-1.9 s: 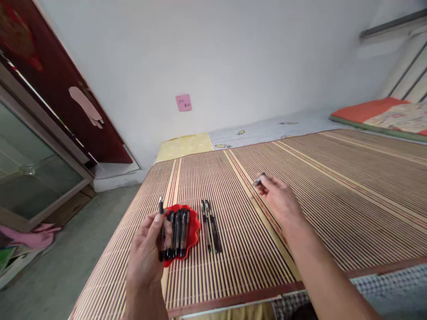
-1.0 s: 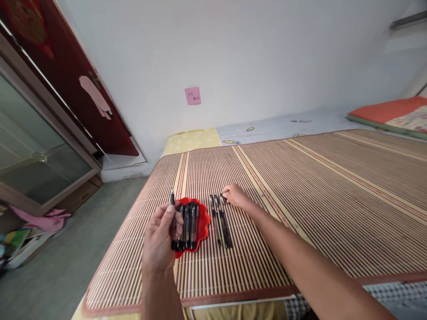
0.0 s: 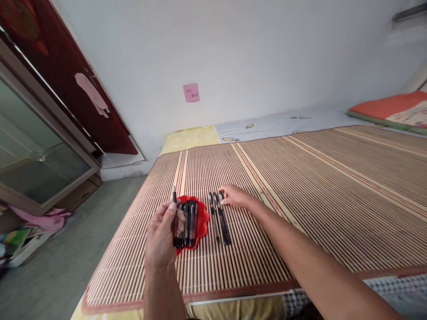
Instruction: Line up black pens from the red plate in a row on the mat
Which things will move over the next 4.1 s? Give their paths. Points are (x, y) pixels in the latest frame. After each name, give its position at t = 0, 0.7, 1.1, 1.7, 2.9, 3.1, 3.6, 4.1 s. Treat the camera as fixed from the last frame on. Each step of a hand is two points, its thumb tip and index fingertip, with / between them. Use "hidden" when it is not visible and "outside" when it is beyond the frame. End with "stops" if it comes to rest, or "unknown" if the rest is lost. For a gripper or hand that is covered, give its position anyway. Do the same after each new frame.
black pen barrel: (175, 217) (181, 215) (183, 216) (224, 210) (232, 217) (232, 219) (234, 217) (219, 218)
thin pen refill with metal tip: hidden hidden hidden hidden hidden hidden (245, 197) (254, 185)
left hand: (178, 202)/(177, 205) (185, 201)/(184, 205) (188, 201)/(187, 204) (233, 206)/(227, 206) (241, 209)/(231, 214) (236, 205)/(238, 217) (242, 213)/(235, 224) (232, 222)/(226, 233)
right hand: (222, 203)/(217, 192) (222, 203)/(217, 189) (232, 215)/(226, 210) (232, 193)/(232, 197) (234, 198)/(230, 201) (236, 197)/(231, 199) (252, 183)/(248, 181) (273, 171)/(270, 170)

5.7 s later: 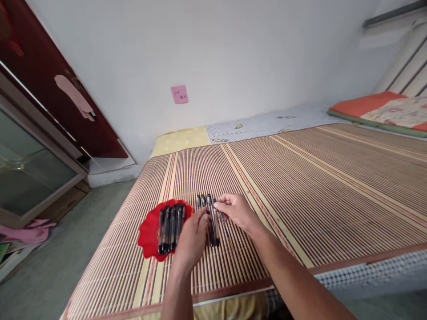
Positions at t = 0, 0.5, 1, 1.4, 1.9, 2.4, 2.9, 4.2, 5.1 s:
thin pen refill with metal tip: (219, 219) (220, 224) (222, 228) (222, 229) (221, 229) (220, 228) (220, 228) hidden hidden
left hand: (210, 214)/(214, 211) (207, 228)/(213, 232) (214, 232)/(220, 226) (211, 232)/(219, 227) (210, 229)/(221, 228) (205, 227)/(217, 226) (192, 224)/(199, 222) (210, 235)/(219, 236) (214, 235)/(218, 245)
right hand: (212, 205)/(215, 207) (215, 211)/(216, 212) (225, 233)/(221, 224) (222, 229)/(220, 222) (220, 227)/(220, 221) (219, 226)/(217, 218) (218, 226)/(217, 219) (216, 227)/(216, 216) (222, 248)/(216, 225)

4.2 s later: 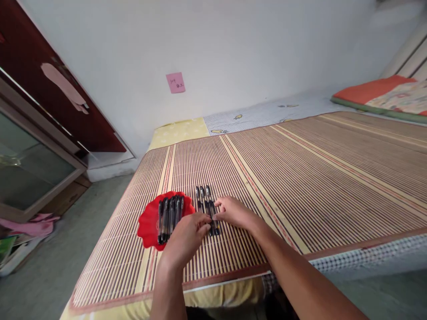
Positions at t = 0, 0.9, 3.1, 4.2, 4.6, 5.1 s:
left hand: (208, 225)/(217, 226) (212, 225)/(217, 235) (179, 216)/(182, 213) (175, 213)/(175, 210) (178, 214)/(178, 210) (179, 213)/(179, 210)
right hand: (214, 217)/(214, 207) (220, 237)/(214, 216) (217, 238)/(213, 213) (194, 244)/(193, 216) (210, 239)/(206, 206) (205, 241)/(201, 215)

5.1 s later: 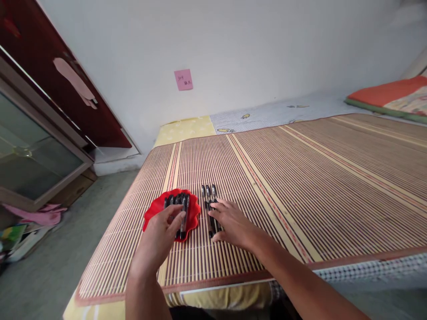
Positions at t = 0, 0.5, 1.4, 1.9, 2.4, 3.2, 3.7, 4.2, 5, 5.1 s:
left hand: (185, 211)/(185, 208) (198, 217)/(201, 220) (194, 214)/(196, 211) (194, 214)/(196, 212) (194, 214)/(195, 212) (193, 213)/(194, 212) (194, 213)/(194, 211) (187, 213)/(188, 212) stops
right hand: (211, 241)/(206, 214) (220, 230)/(218, 203) (222, 238)/(217, 209) (208, 244)/(204, 212) (205, 242)/(203, 215) (227, 223)/(222, 216) (225, 227)/(221, 218) (224, 227)/(220, 219) (220, 221)/(217, 210) (220, 221)/(217, 209)

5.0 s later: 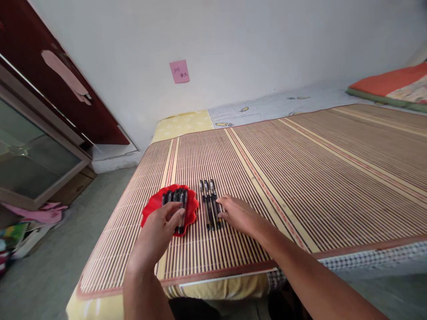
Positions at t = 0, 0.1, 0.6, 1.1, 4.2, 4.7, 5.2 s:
black gel pen: hidden hidden hidden hidden (159, 222) (162, 213) (165, 213)
black pen cap: hidden hidden hidden hidden (159, 208) (162, 203) (164, 198)
left hand: (184, 209)/(186, 208) (184, 209)/(186, 208) (183, 208)/(184, 208) (180, 208)/(182, 207) (125, 304)/(134, 298) (163, 212)/(161, 222) (170, 223)/(164, 234)

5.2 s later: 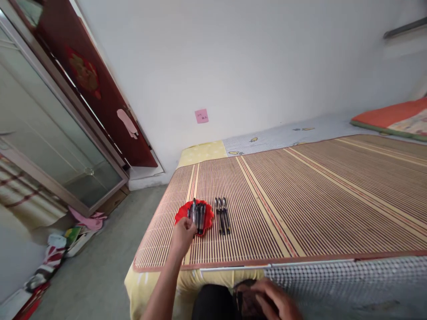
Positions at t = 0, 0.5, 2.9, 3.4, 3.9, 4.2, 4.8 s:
black gel pen: (194, 214) (233, 259) hidden hidden (218, 267) (223, 267) (229, 274)
black pen cap: (194, 204) (235, 241) (228, 199) stops
left hand: (197, 222)/(193, 229) (239, 274)/(233, 278) unknown
right hand: (257, 294)/(249, 294) (229, 247)/(227, 246) (228, 206)/(226, 201) (227, 206)/(224, 195) (225, 223)/(222, 224) (223, 246)/(221, 252) (232, 246)/(223, 251)

